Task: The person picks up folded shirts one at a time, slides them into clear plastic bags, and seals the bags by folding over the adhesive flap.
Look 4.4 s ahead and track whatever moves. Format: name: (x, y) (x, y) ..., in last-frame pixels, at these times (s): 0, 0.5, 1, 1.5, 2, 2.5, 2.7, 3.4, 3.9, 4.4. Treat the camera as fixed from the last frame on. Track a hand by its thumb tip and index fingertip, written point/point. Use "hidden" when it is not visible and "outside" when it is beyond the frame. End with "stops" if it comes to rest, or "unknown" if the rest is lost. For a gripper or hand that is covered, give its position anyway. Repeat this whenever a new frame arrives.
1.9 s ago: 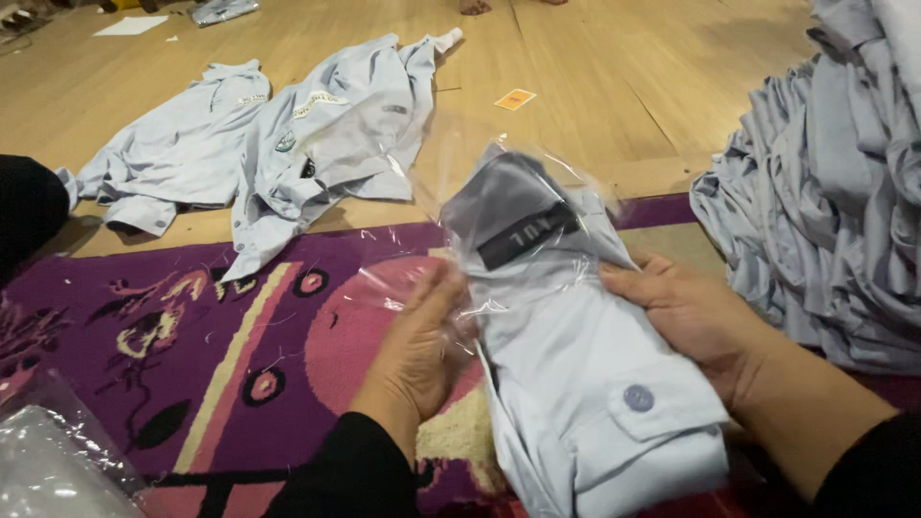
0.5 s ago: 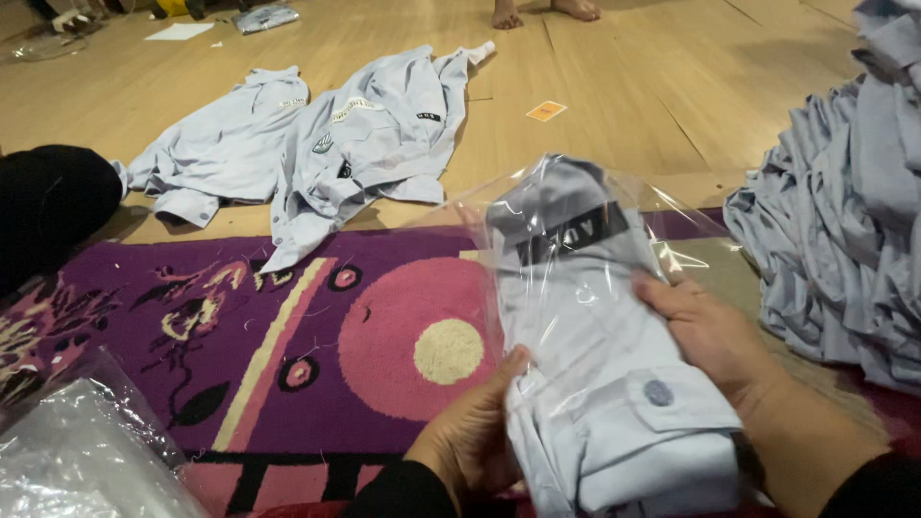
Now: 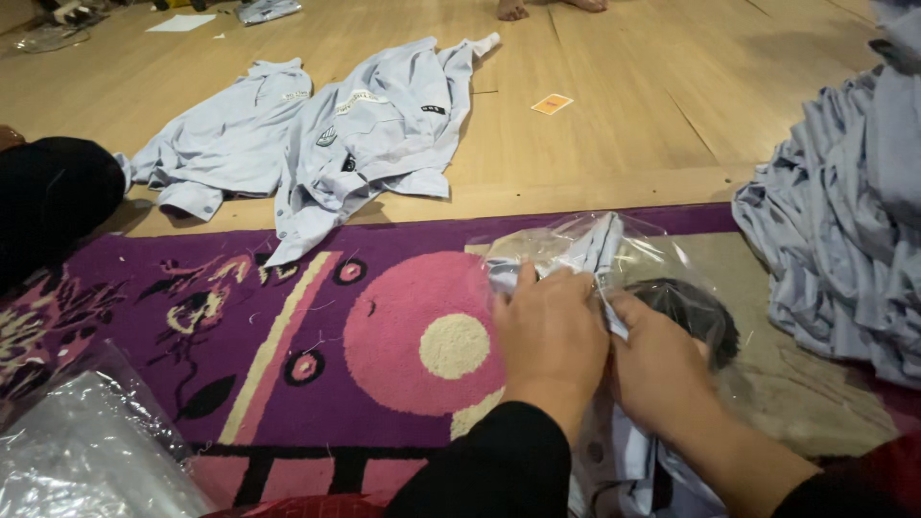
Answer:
folded light blue shirt: (597, 353) (602, 363) (597, 329) (588, 334) (600, 280) (605, 274) (594, 275) (599, 277) (597, 278) (538, 263)
clear plastic bag: (612, 331) (622, 342) (601, 330) (596, 327) (606, 320) (606, 313) (596, 312) (606, 313) (604, 310) (541, 291)
left hand: (582, 298)/(593, 313) (555, 343)/(499, 336) (523, 363)/(523, 370) (467, 390)/(489, 393) (492, 408)/(502, 417) (477, 395)/(489, 401) (508, 358)/(503, 384) (478, 364)/(473, 386) (485, 333)/(486, 363) (432, 319)/(442, 315)
right hand: (597, 327)/(592, 298) (628, 292)/(633, 271) (604, 258)/(622, 248) (559, 444)/(556, 362) (583, 356)/(562, 308) (585, 328)/(564, 304) (562, 341)/(547, 311) (695, 345)/(714, 387) (712, 334)/(719, 343) (634, 311)/(634, 301)

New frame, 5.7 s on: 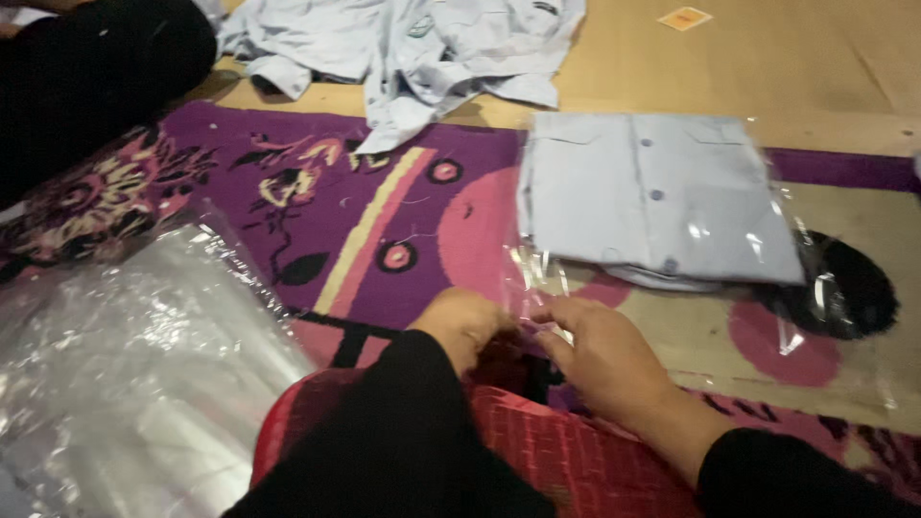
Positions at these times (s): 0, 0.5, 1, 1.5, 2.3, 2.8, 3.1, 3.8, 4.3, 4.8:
left hand: (493, 322)/(491, 326) (526, 300)/(510, 315) (525, 303)/(509, 306) (516, 310)/(504, 300) (514, 322)/(509, 290) (517, 332)/(519, 286) (510, 331)/(521, 278) (516, 301)/(491, 268) (512, 299)/(497, 279) (514, 304)/(503, 275)
right hand: (545, 334)/(536, 319) (519, 347)/(514, 335) (524, 350)/(527, 345) (521, 355)/(514, 344) (534, 345)/(520, 330) (526, 338)/(523, 313) (532, 336)/(524, 316) (523, 333)/(514, 301) (531, 341)/(522, 305) (530, 335)/(517, 293)

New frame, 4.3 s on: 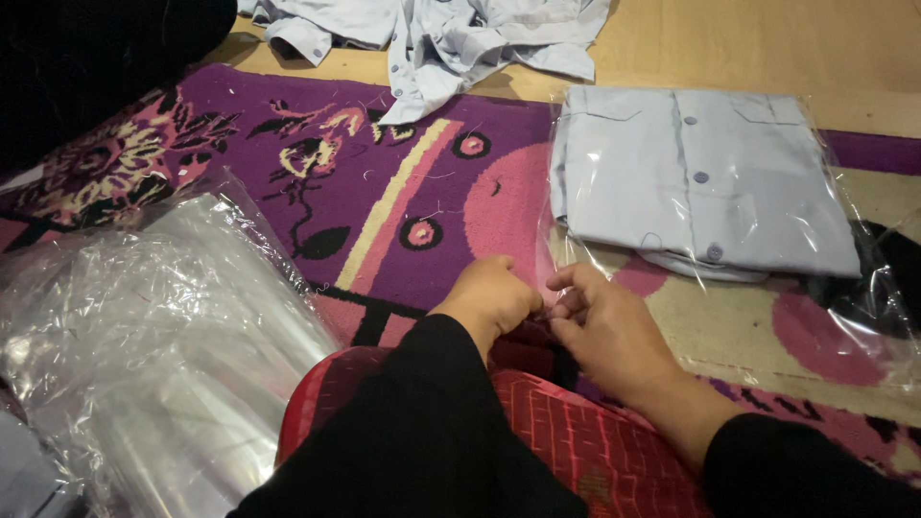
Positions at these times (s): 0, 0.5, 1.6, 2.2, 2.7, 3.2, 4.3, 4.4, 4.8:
clear plastic bag: (702, 220) (703, 220) (696, 224) (727, 226) (732, 224) (727, 229) (700, 220) stops
thin clear adhesive backing strip: hidden hidden (726, 369) (780, 361) (896, 352) hidden hidden hidden (892, 222)
left hand: (537, 283)/(520, 261) (538, 287)/(526, 258) (497, 339)/(504, 330) (748, 385)/(775, 324) (829, 387)/(816, 365) (842, 415)/(821, 401) (518, 256)/(552, 220) (528, 260)/(561, 229) (525, 282)/(550, 260)
right hand: (556, 326)/(548, 289) (556, 321)/(544, 277) outside (804, 368)/(834, 385) outside outside (862, 340)/(852, 283) (858, 333)/(842, 287) (881, 346)/(860, 309)

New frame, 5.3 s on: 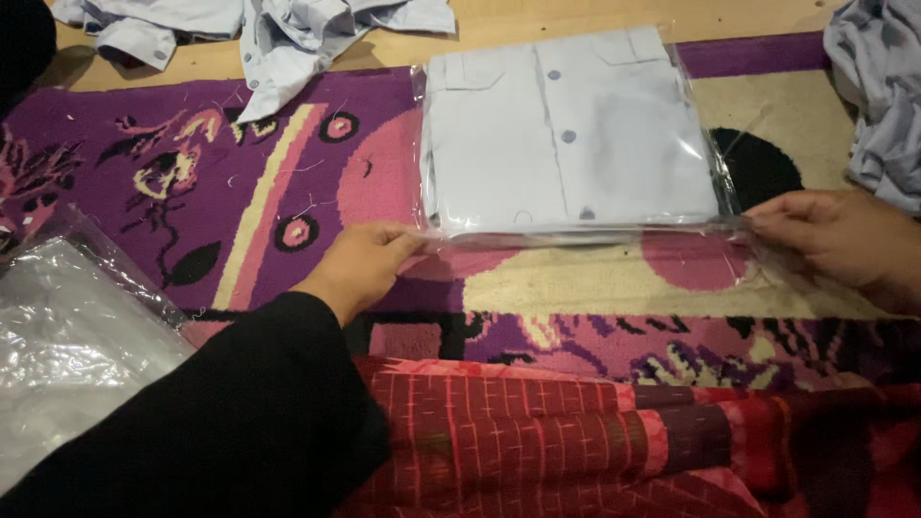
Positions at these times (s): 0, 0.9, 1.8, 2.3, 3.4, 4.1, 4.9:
folded light blue shirt: (567, 138) (567, 138) (567, 138) (567, 138) (567, 138) (561, 144) (484, 162)
clear plastic bag: (570, 144) (570, 147) (573, 149) (574, 147) (576, 153) (561, 149) (484, 161)
left hand: (418, 233)/(433, 242) (417, 203)/(422, 218) (402, 195)/(411, 235) (401, 194)/(404, 223) (424, 197)/(396, 185) (617, 220)/(632, 155) (427, 201)/(431, 219)
right hand: (754, 218)/(741, 230) (764, 201)/(753, 215) (774, 180)/(758, 209) (775, 173)/(763, 201) (832, 295)/(828, 258) (722, 163)/(738, 187) (636, 249)/(647, 225)

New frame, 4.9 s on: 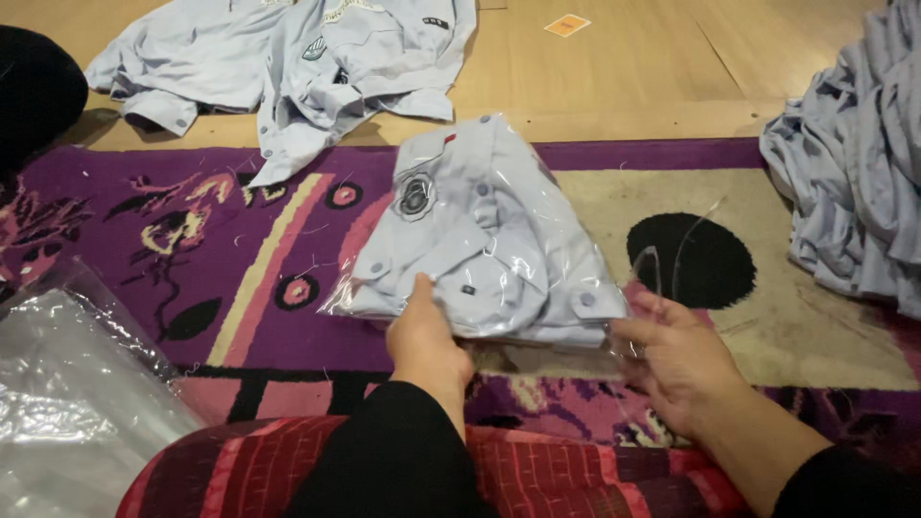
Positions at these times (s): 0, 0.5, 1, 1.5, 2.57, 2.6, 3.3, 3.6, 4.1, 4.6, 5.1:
folded light blue shirt: (475, 237) (522, 283) (512, 275) (496, 246) (365, 250) (343, 260) outside outside stops
clear plastic bag: (475, 237) (522, 283) (513, 275) (496, 246) (366, 250) (343, 260) outside outside stops
clear plastic bag: hidden hidden hidden hidden hidden hidden hidden hidden hidden (32, 508) outside
left hand: (423, 271)/(424, 287) (419, 303)/(411, 292) (424, 287)/(405, 278) (417, 314)/(380, 322) (208, 286)/(228, 279) (173, 306)/(195, 304) unknown
right hand: (611, 320)/(621, 298) (548, 403)/(557, 428) (621, 328)/(643, 302) (600, 332)/(612, 321) (498, 247)/(498, 248) (476, 253)/(475, 253) outside outside outside outside outside

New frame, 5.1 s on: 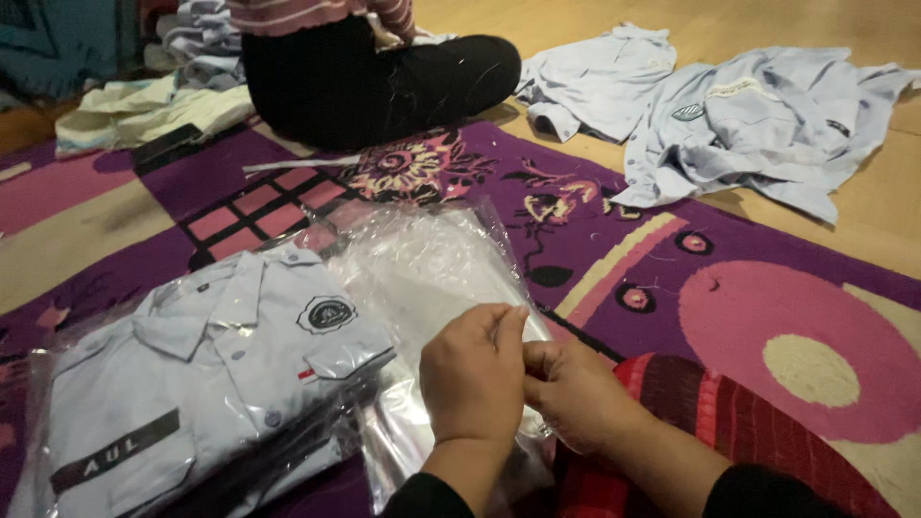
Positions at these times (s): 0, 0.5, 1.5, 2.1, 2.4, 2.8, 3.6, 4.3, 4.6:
clear plastic bag: (439, 338) (451, 339) (754, 380) (901, 496) outside outside (916, 429) outside outside
left hand: (518, 314)/(515, 317) (498, 368)/(492, 337) (660, 359)/(624, 304) outside/(861, 499) (881, 462)/(884, 451) (894, 461)/(814, 407) (830, 411)/(841, 401) (786, 415)/(768, 404) (824, 416)/(801, 417)
right hand: (503, 391)/(504, 395) (498, 387)/(506, 381) outside outside (912, 507)/(893, 453) outside outside (899, 469)/outside outside

